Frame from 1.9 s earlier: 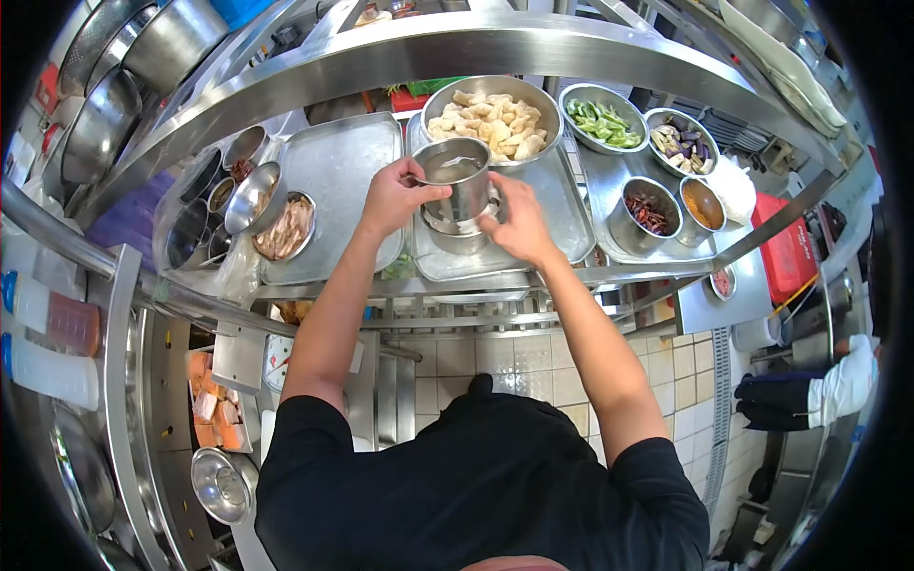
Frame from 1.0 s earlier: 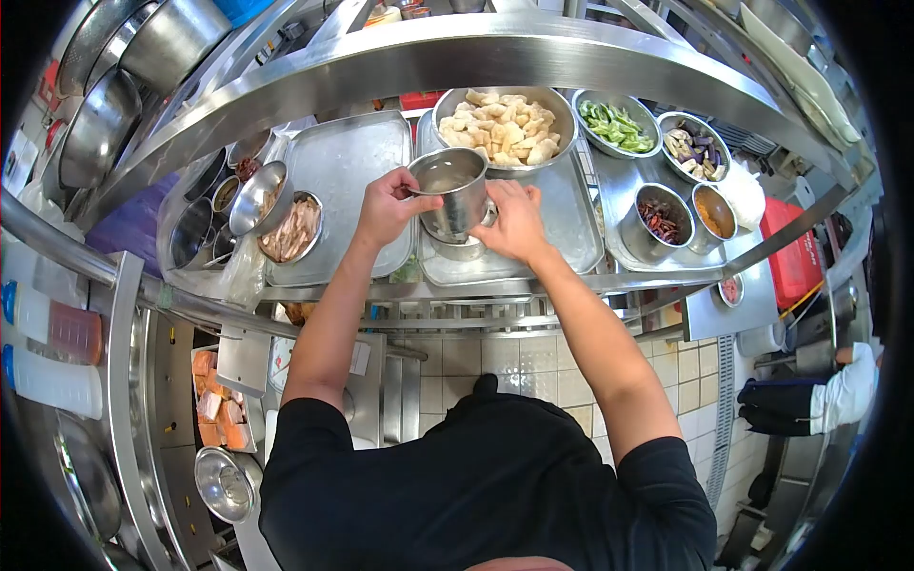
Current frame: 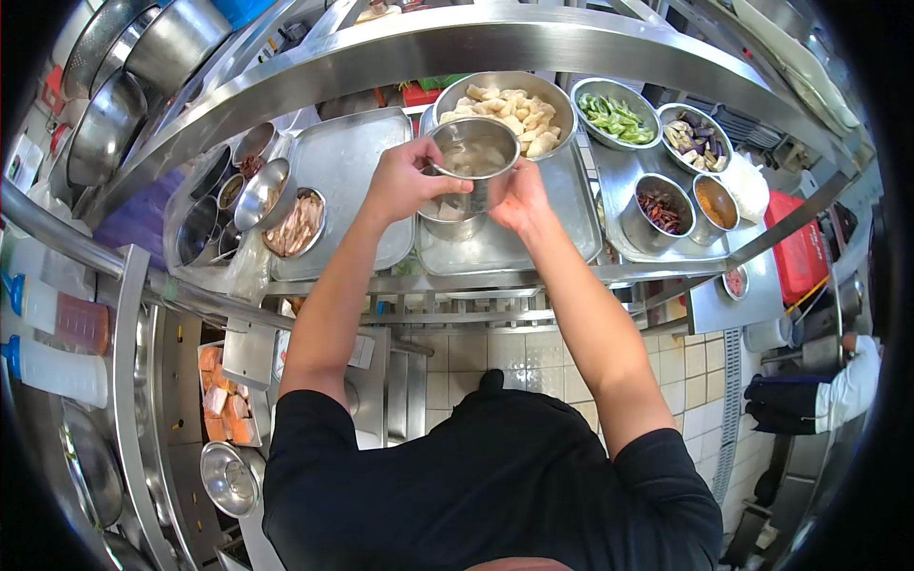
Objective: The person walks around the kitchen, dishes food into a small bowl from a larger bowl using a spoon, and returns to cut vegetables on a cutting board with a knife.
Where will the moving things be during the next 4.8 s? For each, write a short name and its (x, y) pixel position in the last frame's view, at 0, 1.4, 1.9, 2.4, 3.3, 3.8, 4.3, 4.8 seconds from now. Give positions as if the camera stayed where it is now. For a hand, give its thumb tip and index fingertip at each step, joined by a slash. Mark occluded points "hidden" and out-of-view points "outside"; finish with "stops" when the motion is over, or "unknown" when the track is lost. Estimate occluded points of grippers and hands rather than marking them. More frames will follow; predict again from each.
small steel pot with pale contents: (471, 164) (558, 227) stops
left hand: (461, 188)/(436, 172) (583, 296)/(581, 300) (574, 390)/(571, 385) (672, 386)/(669, 389) (795, 295)/(796, 296) (783, 275)/(784, 274) (773, 188)/(773, 188) (736, 168)/(735, 169)
right hand: (499, 147)/(477, 143) (683, 363)/(679, 368) (579, 553)/(577, 553) (696, 497)/(692, 497) (806, 374)/(803, 377) (864, 315)/(861, 320) unknown

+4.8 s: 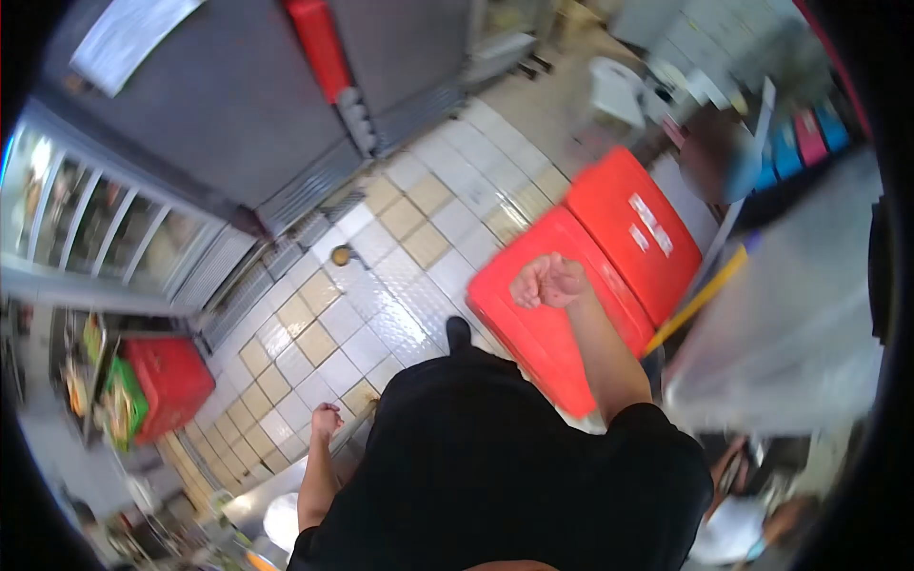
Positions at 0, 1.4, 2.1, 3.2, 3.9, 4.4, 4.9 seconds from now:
left hand: (333, 415)/(337, 409) (260, 459)/(264, 459) (173, 503)/(175, 501) (145, 515)/(148, 515) (143, 501)/(146, 503) (77, 438)/(77, 437) (70, 400)/(69, 396)
right hand: (559, 256)/(538, 297) (148, 351)/(148, 346) (114, 433)/(115, 433) (100, 456)/(100, 455) (94, 458)/(96, 458) (72, 411)/(73, 409) (67, 390)/(66, 387)

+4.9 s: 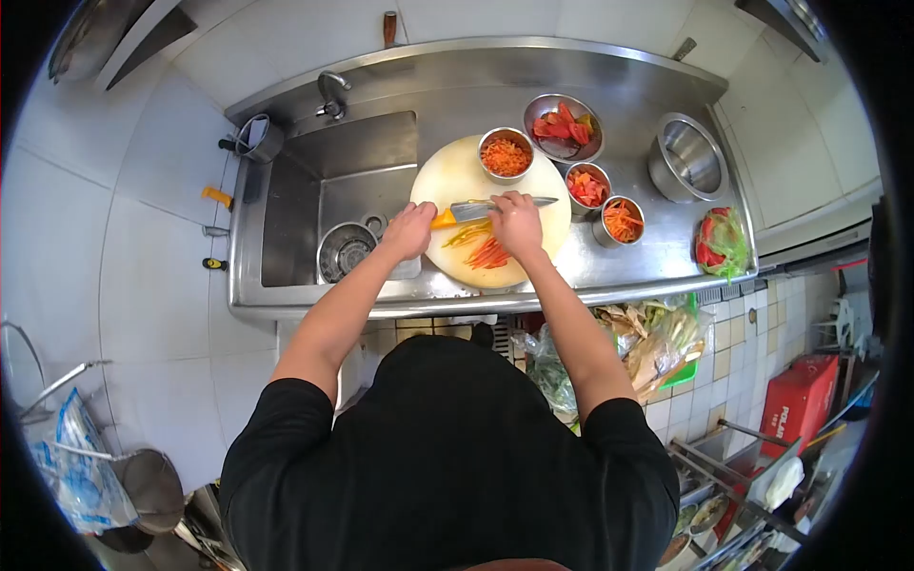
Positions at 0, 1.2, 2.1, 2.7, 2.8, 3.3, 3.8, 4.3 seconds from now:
knife with orange handle: (486, 208) (456, 259) (414, 221) (421, 213) (420, 214) (492, 191) (470, 171) (470, 171)
red and yellow pepper strips: (481, 247) (486, 244) (473, 242) (469, 228) (476, 238) (476, 238) (476, 238) hidden
left hand: (425, 229)/(429, 216) (401, 278)/(400, 259) (377, 248)/(371, 240) (381, 231)/(386, 215) (384, 226)/(395, 205) (472, 219)/(489, 207) (587, 494)/(585, 499) (705, 445)/(701, 447)
right hand: (496, 213)/(497, 202) (494, 239)/(501, 237) (471, 253)/(472, 219) (460, 231)/(487, 212) (484, 230)/(502, 220) (501, 490)/(491, 491) (515, 522)/(512, 519) (668, 499)/(661, 499)

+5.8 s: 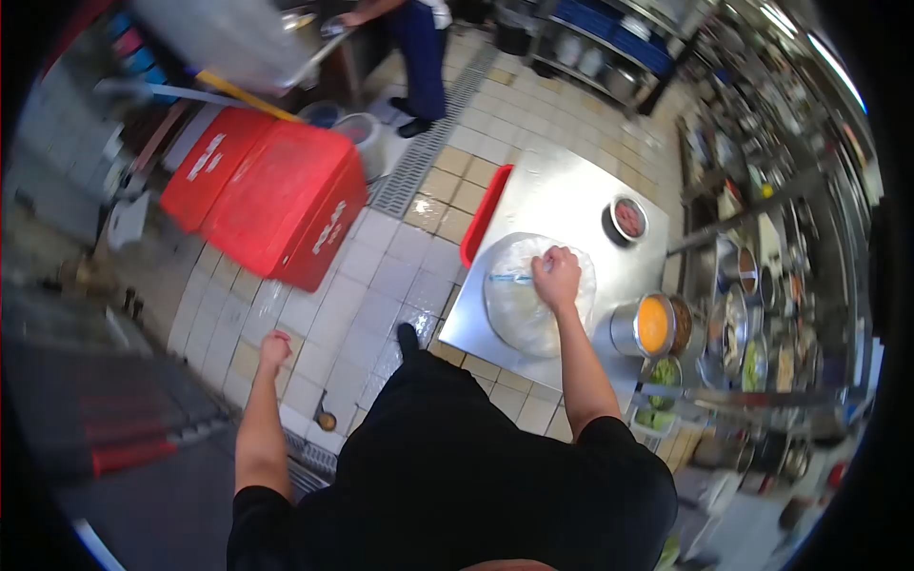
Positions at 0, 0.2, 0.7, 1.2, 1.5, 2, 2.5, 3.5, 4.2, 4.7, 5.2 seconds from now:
left hand: (287, 350)/(291, 346) (290, 272)/(295, 266) (285, 280)/(284, 279) (443, 85)/(442, 89) (520, 65)/(518, 67) (500, 69)/(500, 72) (623, 64)/(622, 66) (675, 81)/(673, 83) (689, 87)/(686, 88) (688, 80)/(685, 81) (675, 62)/(672, 63)
right hand: (539, 261)/(547, 263) (541, 257)/(546, 262) (538, 186)/(543, 193) (538, 127)/(538, 137) (597, 132)/(592, 140) (640, 83)/(635, 90) (630, 170)/(626, 172) (717, 129)/(715, 133) (712, 146)/(714, 151) (717, 138)/(717, 143) (705, 78)/(704, 79)

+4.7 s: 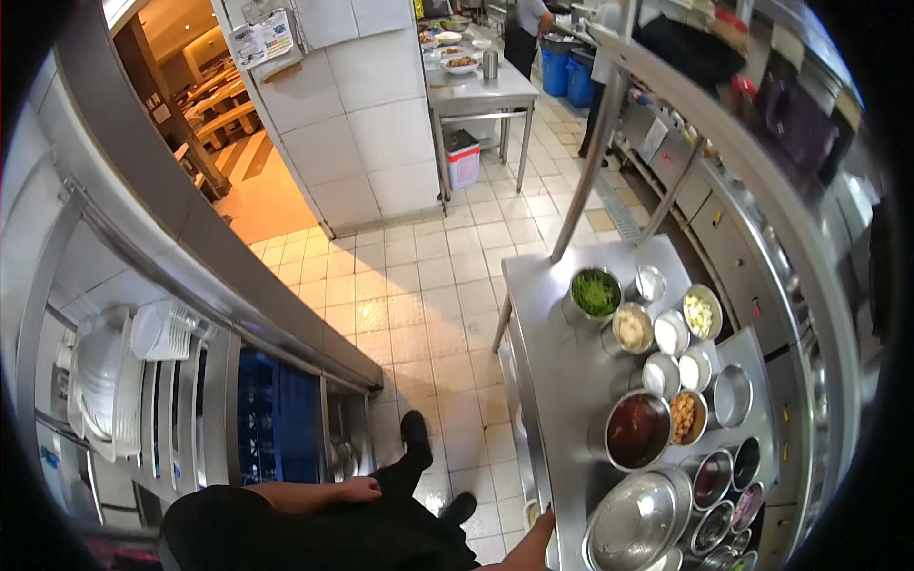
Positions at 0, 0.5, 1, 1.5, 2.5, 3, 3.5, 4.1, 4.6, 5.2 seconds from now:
small square white bowl: hidden (439, 335) (467, 164) (488, 100) (473, 70) stops
metal serving spoon: hidden hidden hidden hidden (444, 58) (450, 45) (452, 63) (482, 49) (469, 65) (467, 64)
round white bowl of stir-fried vegetables: hidden (486, 58) (486, 58) (486, 58) (486, 58) (488, 57) (508, 61) (512, 70) (487, 68) (489, 74)
left hand: (381, 494)/(378, 495) (369, 345)/(367, 346) (377, 257)/(375, 262) (427, 145)/(423, 143) (444, 61)/(441, 63) (449, 45)/(449, 47) (439, 61)/(445, 63) (472, 48)/(474, 51) (459, 62)/(463, 66) (457, 61)/(462, 65)
right hand: (559, 505)/(563, 508) (462, 359)/(466, 355) (482, 190)/(481, 189) (510, 116)/(503, 123) (485, 75)/(488, 84) (501, 54)/(502, 63) (521, 59)/(519, 64) (528, 67)/(527, 72) (503, 62)/(502, 68) (504, 68)/(502, 73)

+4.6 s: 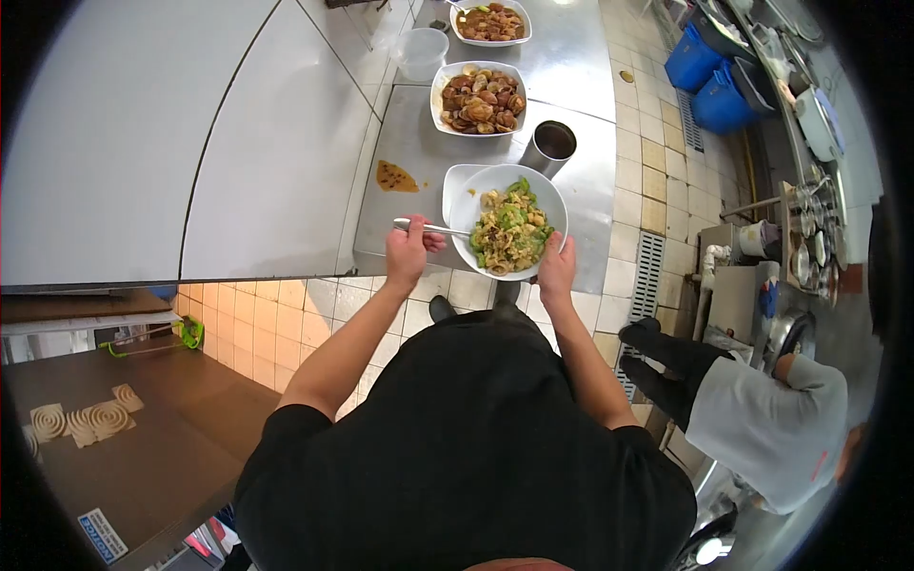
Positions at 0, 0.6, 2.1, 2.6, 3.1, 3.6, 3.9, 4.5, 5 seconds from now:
metal serving spoon: (446, 231) (448, 211) (455, 211) (442, 198) (427, 180) (431, 179) (426, 174) (428, 160) (523, 55)
round white bowl of stir-fried vegetables: (508, 223) (510, 226) (505, 232) (509, 230) (544, 249) (571, 254) (609, 242) (637, 137) (593, 93)
left hand: (419, 216)/(429, 223) (420, 197)/(434, 205) (431, 197)/(440, 205) (414, 186)/(426, 194) (400, 172)/(411, 178) (408, 181)/(414, 184) (395, 173)/(403, 177) (393, 163)/(401, 167) (492, 48)/(498, 57)
right hand: (557, 233)/(550, 235) (556, 235)/(548, 234) (555, 226)/(545, 228) (560, 225)/(549, 226) (592, 250)/(581, 251) (620, 259)/(609, 254) (659, 245)/(645, 240) (676, 153)/(664, 151) (637, 99)/(627, 106)

